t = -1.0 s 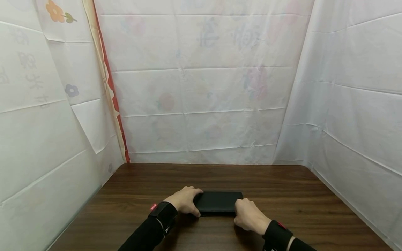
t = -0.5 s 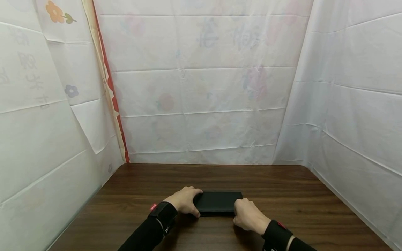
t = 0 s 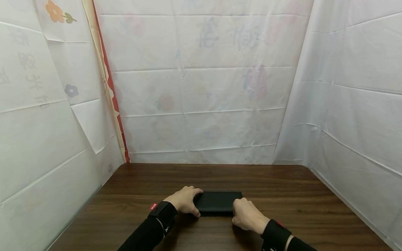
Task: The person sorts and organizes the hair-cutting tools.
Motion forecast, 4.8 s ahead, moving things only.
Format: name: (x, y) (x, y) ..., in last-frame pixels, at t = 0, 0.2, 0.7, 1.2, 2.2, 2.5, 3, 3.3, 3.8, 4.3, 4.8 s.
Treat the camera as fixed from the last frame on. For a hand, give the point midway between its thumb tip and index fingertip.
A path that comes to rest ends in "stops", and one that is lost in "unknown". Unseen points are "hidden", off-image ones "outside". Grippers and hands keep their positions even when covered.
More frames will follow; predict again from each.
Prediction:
right hand: (231, 222) (230, 221) (227, 222) (226, 222) (221, 222) (218, 221) stops

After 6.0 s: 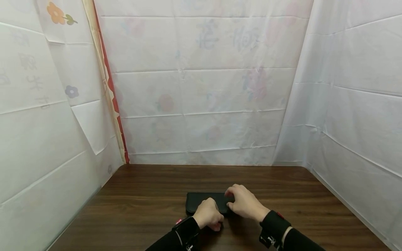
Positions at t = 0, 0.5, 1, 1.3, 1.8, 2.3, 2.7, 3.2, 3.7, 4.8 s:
left hand: (215, 223) (215, 223) (215, 222) (214, 222) (212, 222) (211, 221) (210, 221) (207, 221) (205, 222) (204, 221)

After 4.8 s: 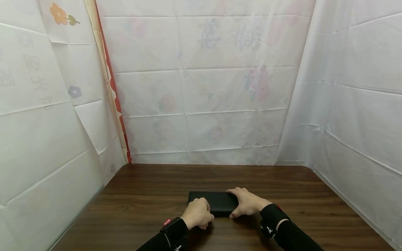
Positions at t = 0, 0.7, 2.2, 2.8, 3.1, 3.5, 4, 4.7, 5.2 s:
left hand: (206, 221) (202, 221) (194, 220) (192, 220) (189, 218) (188, 217) (187, 217) (183, 214) (182, 214)

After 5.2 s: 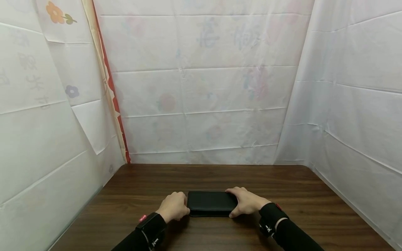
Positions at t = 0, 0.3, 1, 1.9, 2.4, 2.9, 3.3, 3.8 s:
left hand: (181, 214) (179, 213) (179, 207) (179, 204) (180, 201) (180, 199) (181, 198) (179, 195)

